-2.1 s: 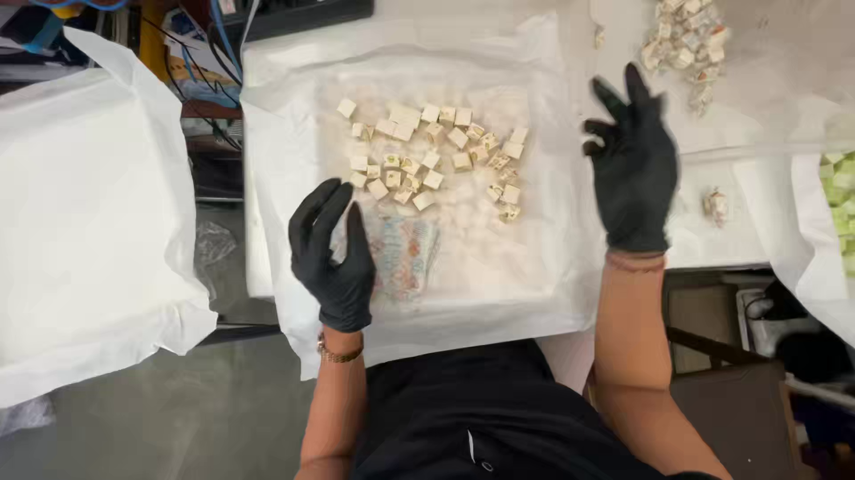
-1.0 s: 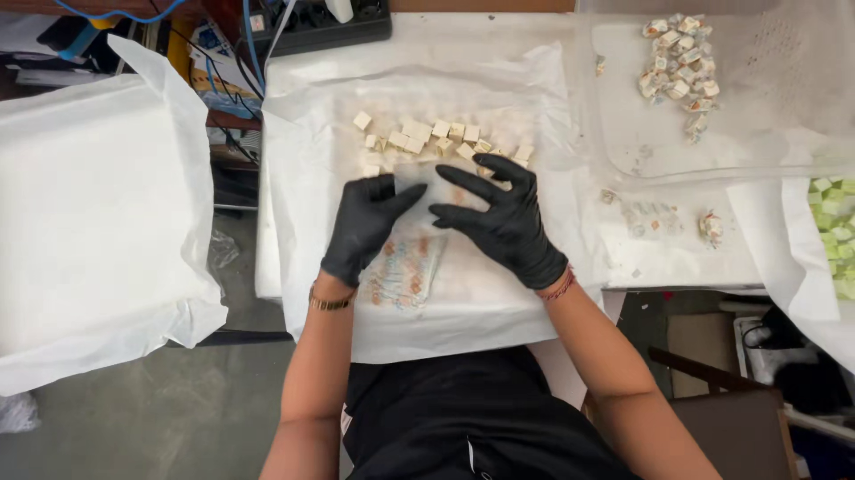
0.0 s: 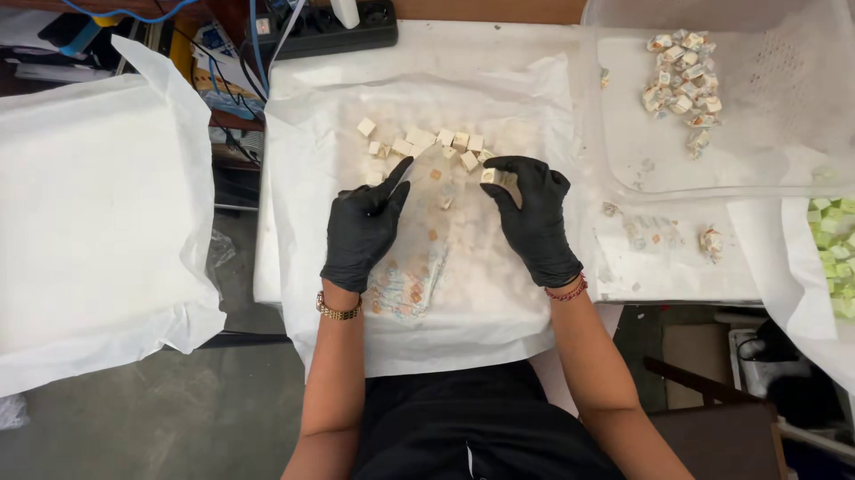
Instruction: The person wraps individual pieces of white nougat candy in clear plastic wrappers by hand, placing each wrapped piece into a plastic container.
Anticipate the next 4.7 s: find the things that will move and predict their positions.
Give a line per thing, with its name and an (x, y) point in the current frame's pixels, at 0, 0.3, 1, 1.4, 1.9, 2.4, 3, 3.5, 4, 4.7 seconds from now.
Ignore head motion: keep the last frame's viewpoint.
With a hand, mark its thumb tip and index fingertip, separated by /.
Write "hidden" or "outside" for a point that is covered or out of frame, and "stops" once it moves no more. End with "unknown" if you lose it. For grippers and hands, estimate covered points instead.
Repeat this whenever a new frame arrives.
clear printed candy wrapper: (427, 189) (397, 162) (437, 210) (433, 217) (450, 217) (459, 228) (448, 243) (449, 235) (448, 249) (442, 250)
white nougat cube: (489, 176) (503, 164) (459, 216) (447, 219) (456, 225) (467, 239) (448, 241) (453, 241) hidden hidden
left hand: (403, 188)/(409, 177) (386, 173)/(378, 165) (444, 197)/(438, 220) (464, 225)/(452, 219) (469, 228)/(455, 212) (474, 247)/(460, 224) (450, 236)/(445, 226) (460, 244)/(454, 230) (468, 262)/(458, 230) (472, 257)/(463, 243)
right hand: (482, 185)/(493, 168) (497, 171)/(506, 154) (453, 224)/(459, 197) (456, 235)/(450, 211) (484, 191)/(484, 187) (498, 198)/(480, 193) (461, 268)/(461, 234) (450, 268)/(456, 253) (445, 249)/(474, 242) (454, 246)/(458, 237)

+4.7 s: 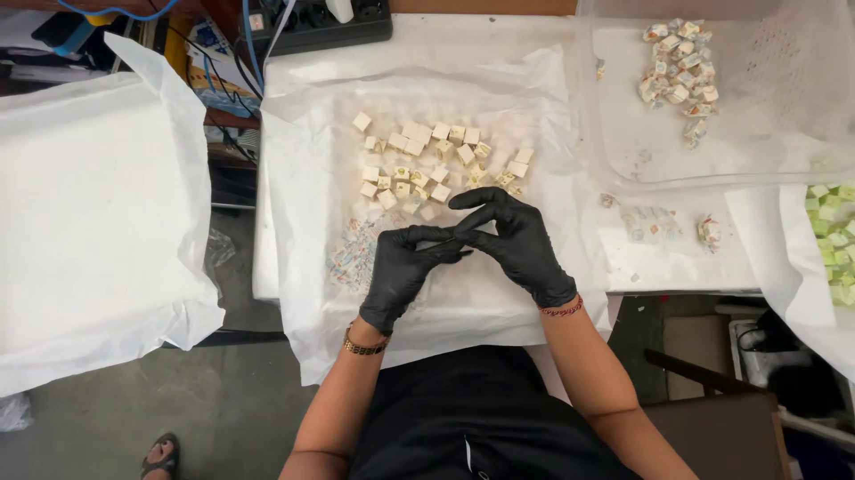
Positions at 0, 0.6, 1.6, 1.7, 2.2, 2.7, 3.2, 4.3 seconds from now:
clear printed candy wrapper: (441, 241) (464, 245) (433, 239) (430, 236) (431, 247) (428, 270) (421, 266) (457, 272)
white nougat cube: hidden hidden (435, 235) (430, 234) (434, 247) (435, 270) (429, 269) hidden
left hand: (470, 247)/(461, 233) (469, 253)/(461, 235) (451, 241)/(439, 234) (448, 238)/(437, 229) (451, 249)/(440, 236) (458, 272)/(449, 258) (453, 283)/(443, 267) (449, 275)/(452, 289)
right hand: (453, 236)/(456, 226) (458, 265)/(462, 227) (455, 251)/(470, 244) (459, 239)/(461, 247) (455, 230)/(440, 255) (459, 260)/(456, 275) (442, 281)/(448, 297) (449, 280)/(461, 249)

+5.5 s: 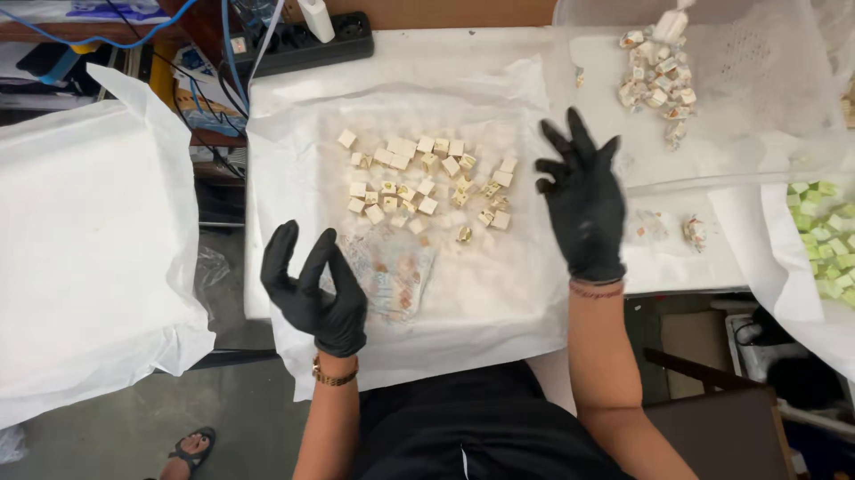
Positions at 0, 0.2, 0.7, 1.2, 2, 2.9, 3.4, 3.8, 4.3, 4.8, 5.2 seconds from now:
clear printed candy wrapper: (398, 271) (398, 271) (398, 271) (395, 244) (400, 235) (409, 236) (416, 237) (425, 253) (427, 264) (450, 276) (425, 288)
white nougat cube: (426, 187) (426, 187) (426, 187) (426, 187) (440, 218) (410, 243) (416, 245) (420, 249) hidden hidden hidden
left hand: (333, 241)/(332, 234) (315, 244)/(319, 237) (319, 245)/(325, 240) (386, 242)/(378, 236) (383, 228)/(392, 223) (432, 246)/(417, 229) (436, 241)/(421, 224) (433, 251)/(425, 234) (448, 269)/(431, 249) (434, 276)/(439, 274) (451, 285)/(442, 266)
right hand: (598, 144)/(560, 118) (427, 254)/(428, 222) (413, 243)/(426, 194) (435, 218)/(423, 208) (432, 228)/(436, 205) (457, 207)/(452, 194) (472, 202)/(460, 195) (430, 281)/(427, 257) (433, 257)/(457, 252) (433, 292)/(437, 253) (443, 279)/(453, 261)

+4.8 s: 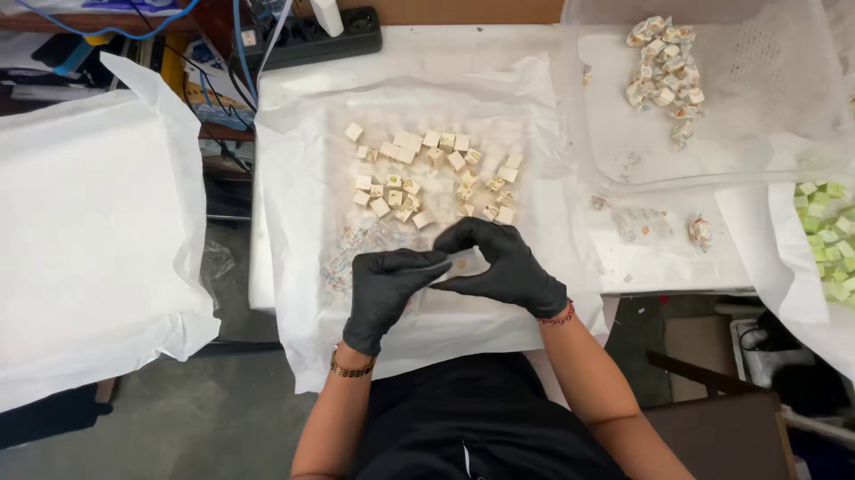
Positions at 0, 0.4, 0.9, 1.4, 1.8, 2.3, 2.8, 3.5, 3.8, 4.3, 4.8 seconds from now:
clear printed candy wrapper: (452, 267) (425, 278) (419, 247) (414, 265) (410, 282) (410, 252) (402, 228) (437, 273) (437, 252) (429, 256) (427, 255)
white nougat cube: hidden hidden (432, 248) (429, 266) (431, 284) (426, 263) hidden hidden hidden hidden hidden
left hand: (436, 268)/(441, 266) (452, 276)/(444, 256) (446, 246)/(436, 242) (445, 279)/(437, 251) (435, 297)/(430, 275) (444, 268)/(433, 245) (438, 233)/(424, 223) (458, 293)/(451, 263) (439, 236)/(444, 230) (421, 240)/(424, 238) (419, 243)/(425, 238)
right hand: (434, 282)/(438, 243) (444, 271)/(455, 253) (445, 255)/(451, 246) (442, 260)/(446, 286) (443, 287)/(453, 300) (433, 268)/(446, 287) (434, 266)/(436, 240) (449, 276)/(450, 268) (443, 239)/(446, 261) (455, 244)/(444, 258) (433, 249)/(435, 240)

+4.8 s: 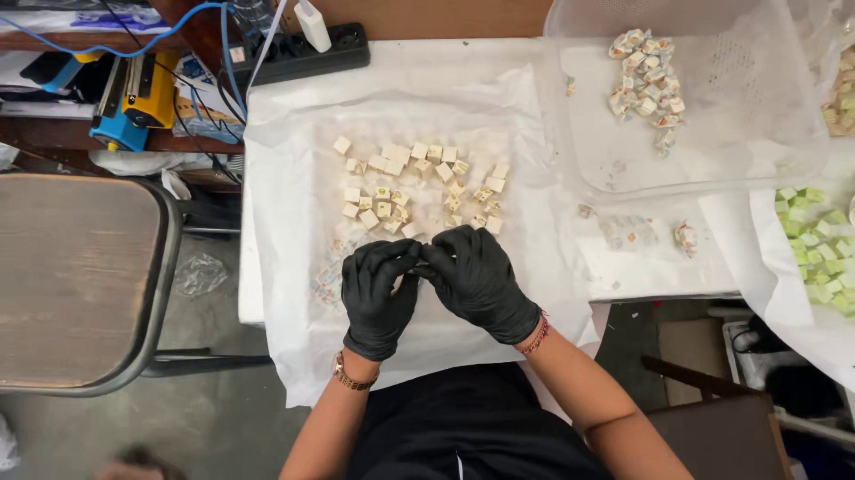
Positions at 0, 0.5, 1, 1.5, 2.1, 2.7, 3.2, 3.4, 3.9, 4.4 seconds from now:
clear printed candy wrapper: (419, 268) (468, 205) (523, 132) (588, 48) stops
clear printed candy wrapper: hidden hidden (379, 281) (379, 281) (369, 268) (401, 243) (382, 258) (388, 261) (394, 258) (402, 262)
white nougat cube: hidden hidden (424, 167) (424, 167) (424, 167) (424, 167) hidden hidden hidden (428, 262)
left hand: (411, 256)/(416, 251) (414, 250)/(420, 248) (324, 252)/(321, 243) (323, 263)/(323, 255) (377, 273)/(375, 264) (388, 278)/(308, 225) (386, 258)/(376, 260) (382, 255)/(381, 247) (379, 260)/(383, 252) (393, 242)/(398, 237)
right hand: (425, 262)/(426, 253) (431, 259)/(420, 266) (498, 191)/(493, 165) (386, 293)/(380, 283) (389, 288)/(383, 276) (430, 237)/(436, 225) (428, 176)/(419, 157) (433, 178)/(423, 163) (429, 188)/(431, 173) (428, 270)/(432, 234)

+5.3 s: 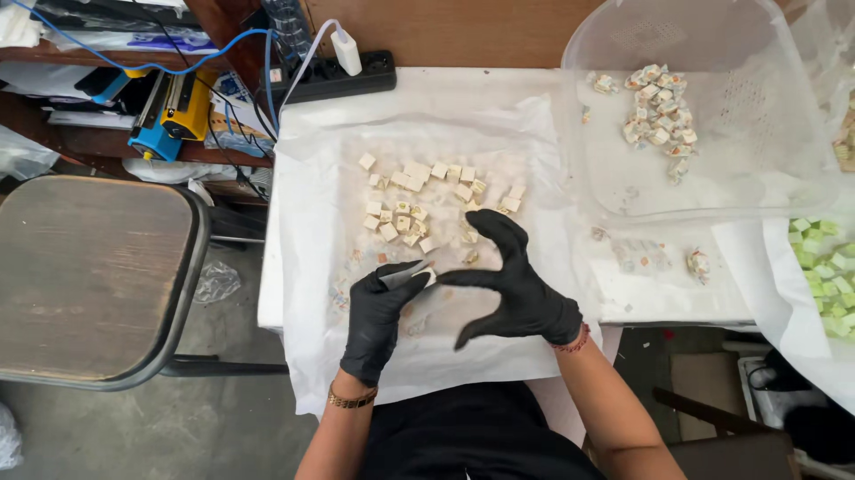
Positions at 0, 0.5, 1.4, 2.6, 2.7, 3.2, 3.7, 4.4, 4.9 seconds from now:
clear printed candy wrapper: (417, 276) (442, 284) (433, 287) (441, 311) (439, 312) (410, 288) (414, 290) (424, 295) (437, 300)
white nougat cube: (427, 276) (430, 280) (436, 287) (439, 314) (438, 312) (432, 301) (426, 290) hidden hidden
left hand: (431, 275)/(421, 263) (437, 288)/(441, 275) (459, 294)/(437, 263) (452, 316)/(444, 295) (451, 315)/(440, 295) (438, 288)/(430, 291) (442, 295)/(431, 277) (447, 306)/(442, 298) (439, 275)/(428, 286)
right hand: (451, 337)/(440, 276) (430, 279)/(460, 277) (437, 286)/(441, 264) (441, 313)/(445, 285) (441, 311)/(441, 286) (444, 301)/(454, 298) (445, 280)/(433, 298) (438, 332)/(443, 330) (446, 295)/(446, 300)

